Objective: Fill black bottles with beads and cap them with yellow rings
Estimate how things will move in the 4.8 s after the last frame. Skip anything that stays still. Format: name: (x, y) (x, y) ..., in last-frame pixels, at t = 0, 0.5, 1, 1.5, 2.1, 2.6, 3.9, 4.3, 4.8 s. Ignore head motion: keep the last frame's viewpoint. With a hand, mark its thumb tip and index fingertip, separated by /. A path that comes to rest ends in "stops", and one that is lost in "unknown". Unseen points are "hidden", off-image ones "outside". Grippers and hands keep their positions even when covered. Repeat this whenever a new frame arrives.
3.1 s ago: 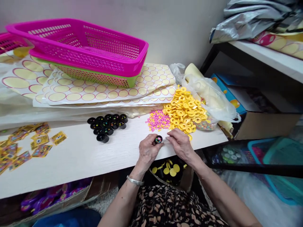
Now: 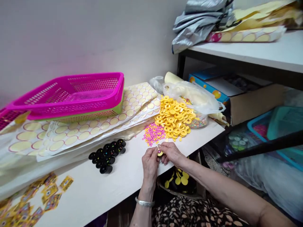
black bottle: (160, 156) (177, 168) (197, 177) (192, 174) hidden hidden hidden hidden hidden
yellow ring cap: (160, 153) (181, 167) (204, 180) (198, 175) (188, 172) hidden hidden hidden hidden
black bottle: (122, 149) (122, 149) (122, 149) (122, 149) (122, 149) (123, 151) (152, 154) stops
left hand: (158, 149)/(160, 150) (186, 170)/(181, 160) (207, 181)/(206, 175) (203, 180)/(201, 174) (149, 161)/(148, 155) (127, 150)/(125, 155) (156, 156)/(152, 150) stops
right hand: (158, 145)/(159, 151) (192, 166)/(179, 158) (203, 191)/(187, 168) (195, 186)/(184, 169) (186, 175)/(180, 164) (178, 162)/(180, 167) (166, 148)/(169, 150) (164, 147)/(168, 149) (166, 145)/(167, 148)

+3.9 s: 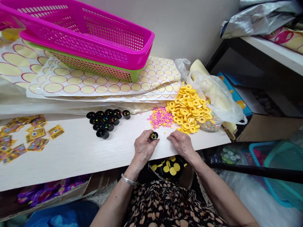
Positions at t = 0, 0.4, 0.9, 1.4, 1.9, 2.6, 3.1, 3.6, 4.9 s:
yellow ring cap: hidden hidden hidden hidden (175, 128) (175, 128) (175, 129) (164, 139) (158, 137)
left hand: (157, 139)/(155, 133) (157, 139)/(156, 132) (158, 140)/(156, 133) (157, 140)/(158, 135) (156, 140)/(158, 135) (159, 140)/(156, 132) (159, 141)/(156, 131) (153, 143)/(154, 140) (155, 132)/(158, 134)
right hand: (169, 136)/(170, 139) (167, 135)/(169, 138) (170, 134)/(169, 136) (157, 135)/(155, 139) (156, 136)/(155, 139) (186, 123)/(185, 124) (180, 128)/(178, 127) (173, 144)/(167, 140) (155, 141)/(152, 133)

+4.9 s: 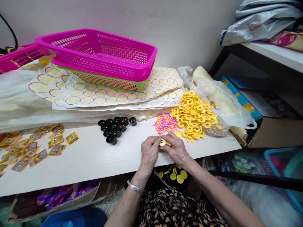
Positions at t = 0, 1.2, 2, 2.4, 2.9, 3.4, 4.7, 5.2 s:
black bottle: (161, 146) (161, 147) (161, 146) (161, 146) (163, 146) (172, 160) (196, 177) hidden
yellow ring cap: (163, 143) (162, 143) (163, 140) (164, 141) (163, 142) (174, 157) (198, 178) (185, 175)
left hand: (160, 138)/(163, 139) (162, 136)/(162, 140) (163, 136)/(163, 142) (164, 136)/(162, 142) (165, 147)/(165, 141) (180, 166)/(178, 154) (207, 190)/(203, 177) (153, 142)/(153, 134)
right hand: (161, 146)/(158, 139) (163, 137)/(161, 140) (162, 139)/(162, 142) (159, 142)/(161, 141) (166, 141)/(162, 142) (192, 160)/(181, 148) (199, 191)/(190, 165) (183, 174)/(181, 162)

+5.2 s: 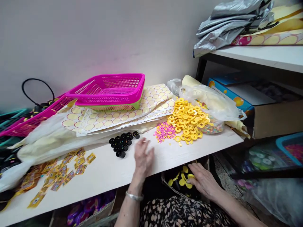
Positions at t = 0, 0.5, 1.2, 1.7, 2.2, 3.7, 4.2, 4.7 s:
black bottle: (136, 135) (139, 134) (161, 152) (162, 152) (161, 153) (162, 154) (163, 153) (164, 152)
yellow ring cap: (178, 139) (178, 139) (178, 139) (178, 139) (178, 139) (178, 139) (177, 138) (173, 143)
left hand: (153, 149)/(152, 142) (140, 137)/(138, 134) (163, 155)/(162, 149) (165, 156)/(162, 148) (163, 156)/(163, 151) (165, 156)/(165, 151) (168, 157)/(165, 150) (168, 156)/(165, 150)
right hand: (189, 177)/(186, 165) (191, 165)/(192, 170) (174, 150)/(171, 151) (172, 145)/(171, 147) (171, 148)/(168, 149) (163, 151)/(162, 155) (178, 142)/(177, 144) (177, 145)/(174, 146)

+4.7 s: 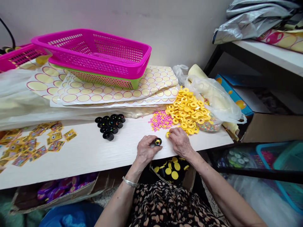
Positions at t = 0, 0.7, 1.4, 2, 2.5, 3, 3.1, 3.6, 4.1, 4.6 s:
black bottle: (157, 142) (157, 143) (156, 144) (157, 146) (159, 147) (158, 148) (159, 146) (160, 145) (161, 146) (161, 147)
yellow ring cap: (168, 134) (168, 140) (159, 141) (162, 142) (160, 144) (160, 143) (160, 143) (161, 142) (166, 145) (165, 144)
left hand: (160, 147)/(158, 140) (161, 148)/(158, 140) (161, 147)/(160, 142) (157, 140)/(161, 140) (160, 138)/(161, 141) (160, 137)/(159, 142) (159, 136)/(159, 143) (161, 136)/(159, 144) (165, 139)/(159, 146) (162, 142)/(163, 145)
right hand: (172, 137)/(169, 137) (169, 138)/(169, 139) (158, 145)/(159, 142) (156, 145)/(157, 142) (160, 138)/(157, 139) (159, 137)/(158, 140) (159, 137)/(159, 140) (160, 137)/(160, 142) (158, 148)/(160, 145) (161, 148)/(163, 146)

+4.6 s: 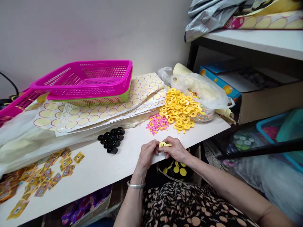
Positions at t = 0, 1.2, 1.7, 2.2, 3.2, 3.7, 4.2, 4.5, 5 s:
black bottle: (161, 149) hidden (194, 170) (192, 168) (188, 166) (185, 163) (189, 165) (188, 157) (190, 158)
yellow ring cap: (163, 144) (202, 173) (197, 169) (198, 172) (192, 165) (188, 162) (192, 163) stops
left hand: (160, 144)/(163, 146) (206, 178)/(209, 175) (204, 176)/(204, 171) (205, 177)/(207, 176) (203, 177)/(198, 167) (196, 170)/(192, 159) (196, 169)/(196, 160) (195, 167)/(190, 150) (199, 168)/(193, 157)
right hand: (160, 150)/(162, 147) (205, 188)/(191, 166) (203, 185)/(189, 162) (201, 185)/(189, 166) (191, 172)/(183, 162) (189, 171)/(181, 160) (189, 169)/(183, 156) (188, 167)/(187, 152) (193, 168)/(188, 154)

